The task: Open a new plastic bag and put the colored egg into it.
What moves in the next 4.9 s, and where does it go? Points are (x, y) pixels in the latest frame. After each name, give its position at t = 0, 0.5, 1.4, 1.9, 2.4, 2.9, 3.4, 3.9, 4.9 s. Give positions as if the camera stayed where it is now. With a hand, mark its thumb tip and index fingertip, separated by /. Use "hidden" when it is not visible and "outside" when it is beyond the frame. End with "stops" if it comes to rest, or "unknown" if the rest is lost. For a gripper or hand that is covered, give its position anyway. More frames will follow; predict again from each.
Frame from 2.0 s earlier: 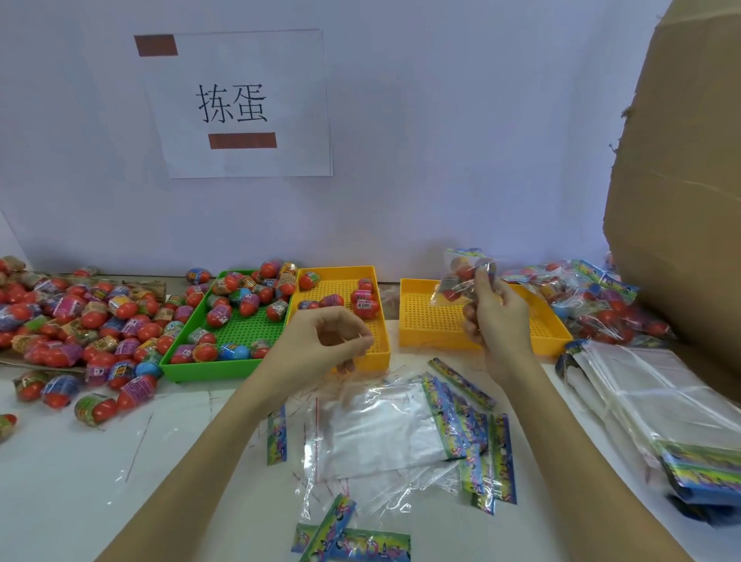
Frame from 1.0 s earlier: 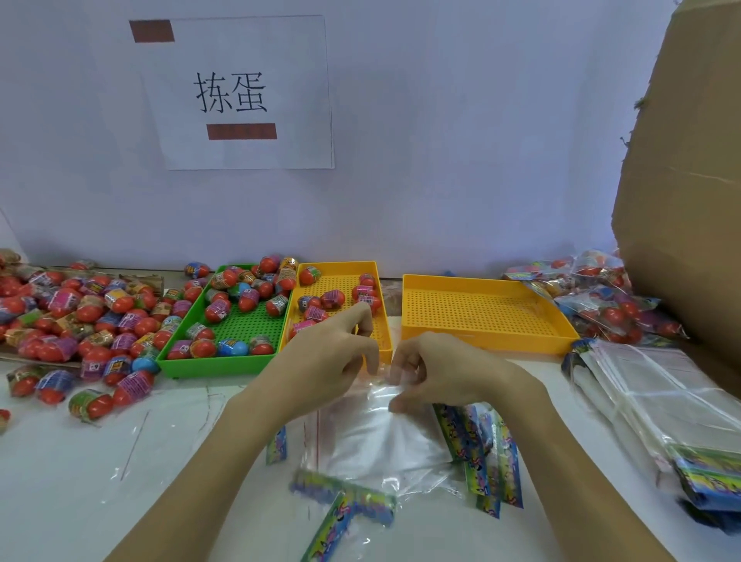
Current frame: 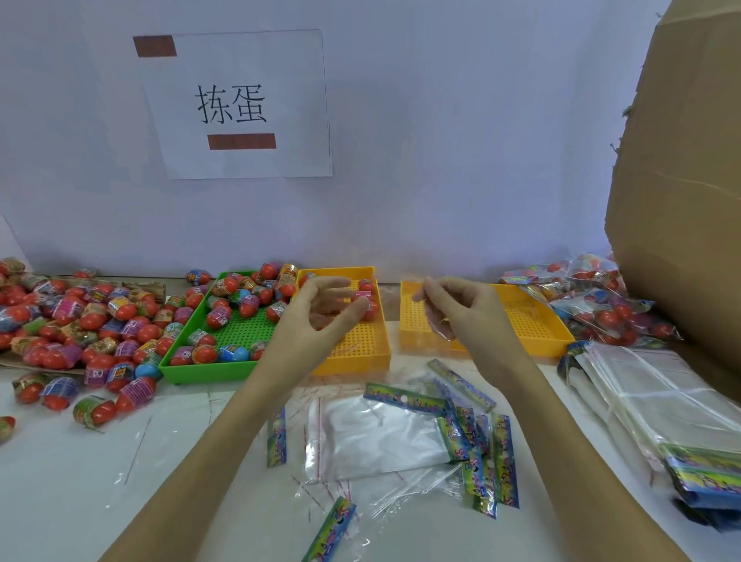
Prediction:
clear plastic bag with colorful header: (405, 353) (386, 358) (388, 357) (372, 363) (364, 361) (353, 373) (359, 367) (290, 303) (288, 307)
red egg with gold wrapper: hidden hidden hidden hidden hidden hidden hidden (333, 332) (360, 324)
left hand: (363, 302)/(355, 287) (363, 318)/(370, 318) (406, 336)/(397, 314) (387, 331)/(377, 321) (380, 331)/(369, 315) (379, 347)/(367, 324) (397, 398)/(395, 323) (310, 297)/(296, 276) (302, 293)/(290, 287)
right hand: (429, 280)/(416, 303) (422, 279)/(411, 280) (403, 297)/(389, 299) (418, 276)/(403, 282) (376, 316)/(379, 301) (389, 327)/(400, 338) (378, 335)/(378, 339) (376, 310)/(363, 308) (347, 328)/(350, 316)

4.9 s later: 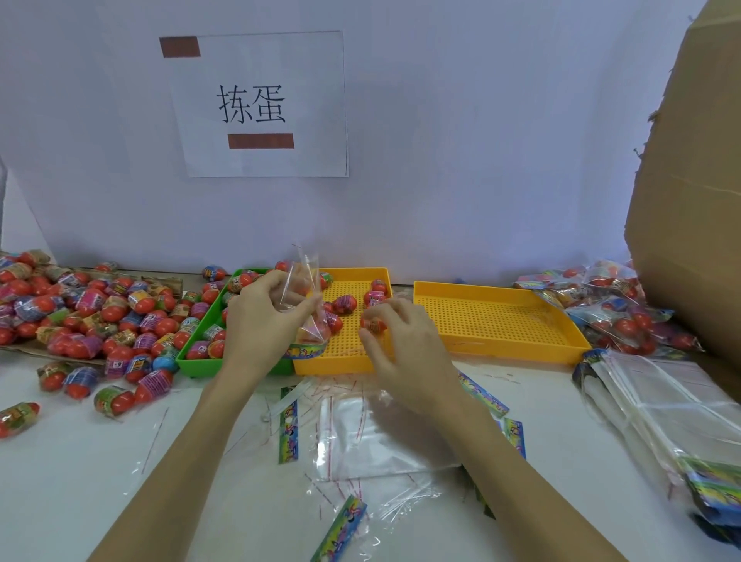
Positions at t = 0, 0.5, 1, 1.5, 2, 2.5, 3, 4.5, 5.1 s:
clear plastic bag with colorful header: (303, 306) (322, 321) (363, 360) (350, 375) (352, 376) (349, 377) (349, 386) (301, 314) (355, 337)
red egg with gold wrapper: (374, 324) (403, 309) (387, 288) (358, 315) (356, 324) (372, 319) hidden (324, 321) (332, 351)
red egg with purple wrapper: (331, 322) hidden hidden hidden hidden hidden hidden hidden (407, 257)
left hand: (317, 293)/(306, 286) (343, 309)/(333, 296) (383, 342)/(375, 307) (380, 328)/(372, 303) (378, 331)/(375, 307) (387, 334)/(374, 309) (372, 338)/(379, 314) (303, 285)/(286, 272) (367, 324)/(357, 287)
right hand: (361, 328)/(364, 316) (384, 305)/(380, 294) (382, 302)/(383, 272) (370, 316)/(362, 294) (365, 322)/(367, 312) (372, 318)/(377, 305) (349, 341)/(343, 342) (321, 344)/(330, 343) (403, 273)/(409, 249)

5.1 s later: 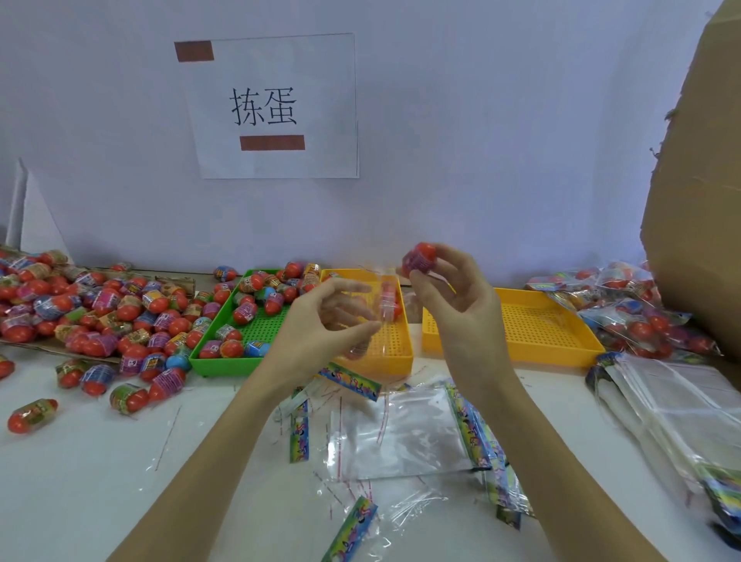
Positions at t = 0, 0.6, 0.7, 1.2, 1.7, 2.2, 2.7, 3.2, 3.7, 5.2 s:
clear plastic bag with colorful header: (366, 338) (354, 380) (355, 379) (354, 376) (359, 383) (377, 393) (384, 392) (407, 370) (404, 347) (388, 345)
red egg with gold wrapper: (343, 352) (352, 387) (353, 384) (353, 387) (364, 392) (384, 398) (390, 396) (415, 382) (406, 357) hidden
red egg with purple wrapper: (419, 258) (396, 285) (396, 285) (380, 292) (371, 304) (372, 326) (369, 351) (405, 297) (436, 267) (383, 332)
left hand: (378, 325)/(368, 288) (378, 317)/(376, 307) (371, 314)/(372, 310) (364, 313)/(358, 320) (356, 305)/(353, 314) (363, 305)/(365, 316) (365, 304)/(368, 315) (409, 328)/(400, 308) (433, 370)/(399, 294) (413, 359)/(402, 309)
right hand: (414, 275)/(421, 250) (395, 299)/(398, 273) (397, 300)/(396, 274) (382, 306)/(379, 274) (371, 321)/(370, 291) (368, 331)/(364, 313) (358, 343)/(369, 333) (405, 294)/(407, 286) (450, 260)/(441, 258) (398, 315)/(400, 306)

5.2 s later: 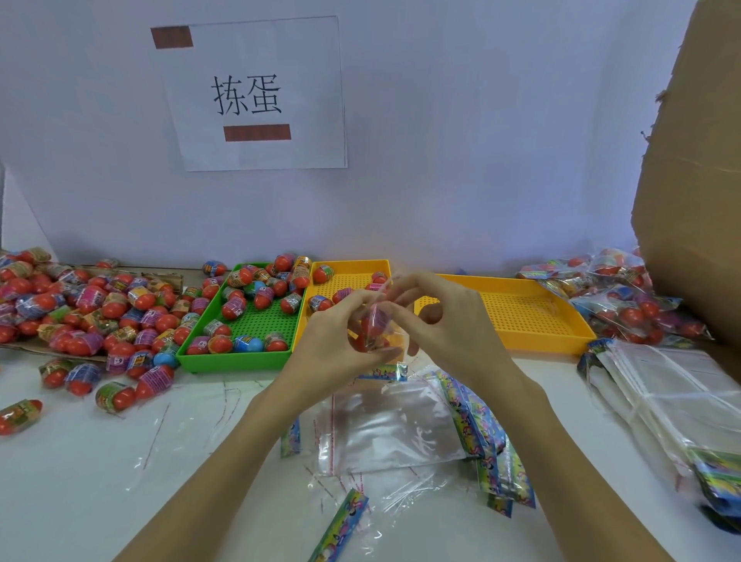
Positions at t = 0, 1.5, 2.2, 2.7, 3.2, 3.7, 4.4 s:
clear plastic bag with colorful header: (377, 336) (368, 313) (377, 313) (374, 310) (370, 306) (362, 316) (362, 318)
red egg with gold wrapper: hidden (379, 315) (405, 307) (387, 318) (383, 311) (379, 320) (382, 330)
red egg with purple wrapper: (372, 323) (354, 318) (376, 316) (362, 314) (360, 315) (354, 332) hidden
left hand: (403, 350)/(392, 300) (350, 306)/(361, 301) (365, 317)/(381, 303) (347, 313)/(361, 298) (363, 307)/(363, 300) (366, 321)/(368, 317) (374, 304)/(368, 304)
right hand: (387, 305)/(389, 297) (405, 273)/(409, 284) (384, 322)/(384, 316) (397, 298)/(378, 307) (401, 299)/(394, 298) (393, 300)/(391, 295) (371, 323)/(381, 304)

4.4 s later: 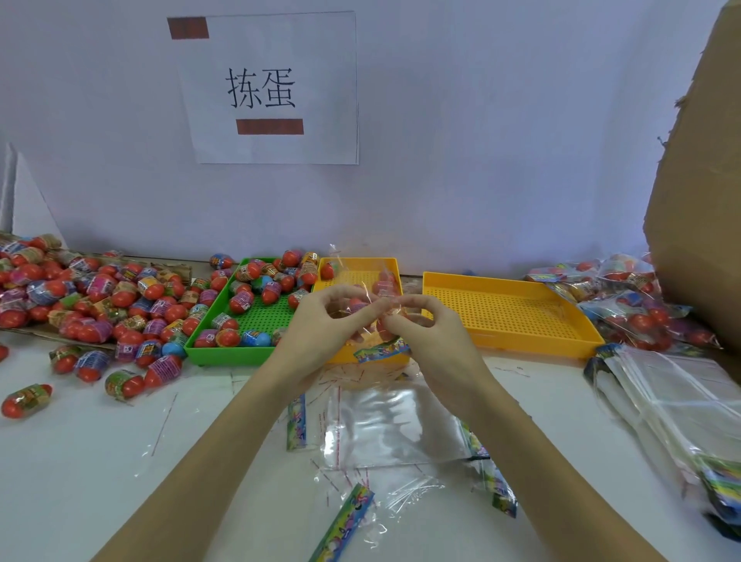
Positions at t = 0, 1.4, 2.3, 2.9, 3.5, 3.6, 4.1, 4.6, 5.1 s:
clear plastic bag with colorful header: (370, 315) (372, 322) (305, 309) (380, 349) (373, 361) (370, 359) (379, 362) (368, 361) (369, 368)
red egg with gold wrapper: (390, 328) (386, 335) (316, 324) (392, 361) (386, 373) (381, 368) (388, 370) (379, 368) (382, 377)
red egg with purple wrapper: hidden (359, 325) (289, 316) (365, 355) (357, 369) (351, 364) (361, 372) (351, 371) (353, 379)
red egg with pink-purple wrapper: hidden hidden (346, 318) (382, 282) (404, 280) (404, 283) (388, 294) (470, 312) (435, 301)
left hand: (384, 301)/(377, 302) (371, 302)/(378, 301) (305, 269)/(310, 270) (381, 308)/(388, 300) (358, 295)/(362, 253) (349, 292)/(367, 277) (376, 290)/(386, 298) (364, 283)/(371, 299) (373, 289)/(379, 305)
right hand: (380, 320)/(390, 301) (388, 295)/(383, 291) (343, 331)/(338, 330) (378, 292)/(387, 268) (398, 283)/(407, 269) (398, 284)/(407, 271) (391, 298)/(382, 284) (458, 298)/(461, 278) (454, 289)/(449, 296)

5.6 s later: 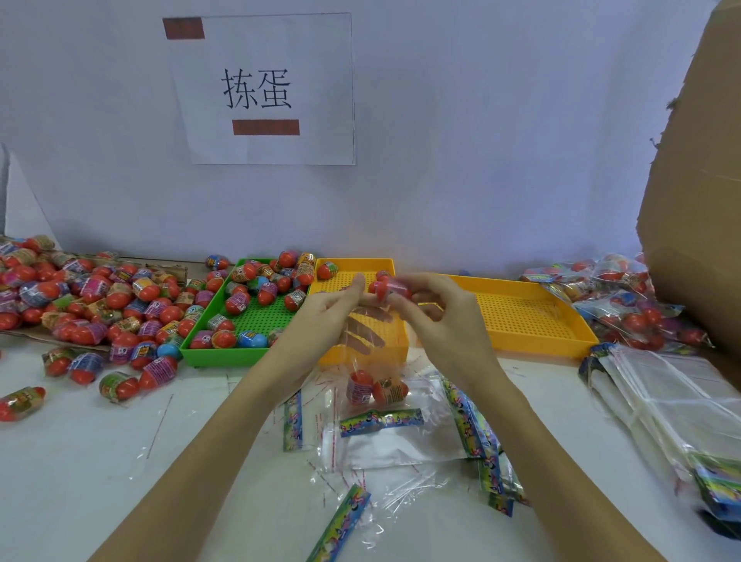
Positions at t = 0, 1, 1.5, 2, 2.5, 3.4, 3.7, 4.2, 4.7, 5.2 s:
clear plastic bag with colorful header: (377, 374) (389, 364) (384, 368) (379, 373) (368, 349) (327, 314) (337, 324) (371, 344) (369, 352) (366, 368)
red egg with gold wrapper: (390, 390) (404, 374) (397, 382) (392, 390) (381, 370) (336, 335) (344, 346) (378, 363) (373, 372) (380, 386)
red egg with purple wrapper: (360, 387) (378, 374) (368, 380) (363, 386) (352, 364) (309, 330) (317, 334) (352, 345) (352, 352) (353, 369)
red egg with pink-purple wrapper: (389, 289) (382, 305) (369, 323) (366, 354) (380, 343) (336, 308) (349, 318) (386, 333) (385, 345) (384, 358)
red egg with magenta wrapper: (383, 300) (383, 300) (383, 300) (383, 300) (383, 300) (403, 295) (409, 294) (401, 272) (404, 275) (388, 296)
left hand: (365, 280)/(390, 305) (356, 293)/(366, 289) (350, 284)/(368, 280) (358, 282)/(375, 279) (376, 315)/(369, 283) (324, 277)/(322, 266) (339, 288)/(338, 279) (376, 297)/(376, 292) (383, 306)/(377, 302) (384, 308)/(373, 297)
right hand: (393, 294)/(394, 278) (382, 314)/(373, 289) (372, 324)/(352, 304) (365, 335)/(368, 335) (421, 278)/(409, 270) (371, 321)/(368, 327) (392, 290)/(397, 282) (391, 281)/(399, 259) (394, 283)/(401, 263) (390, 305)/(378, 279)

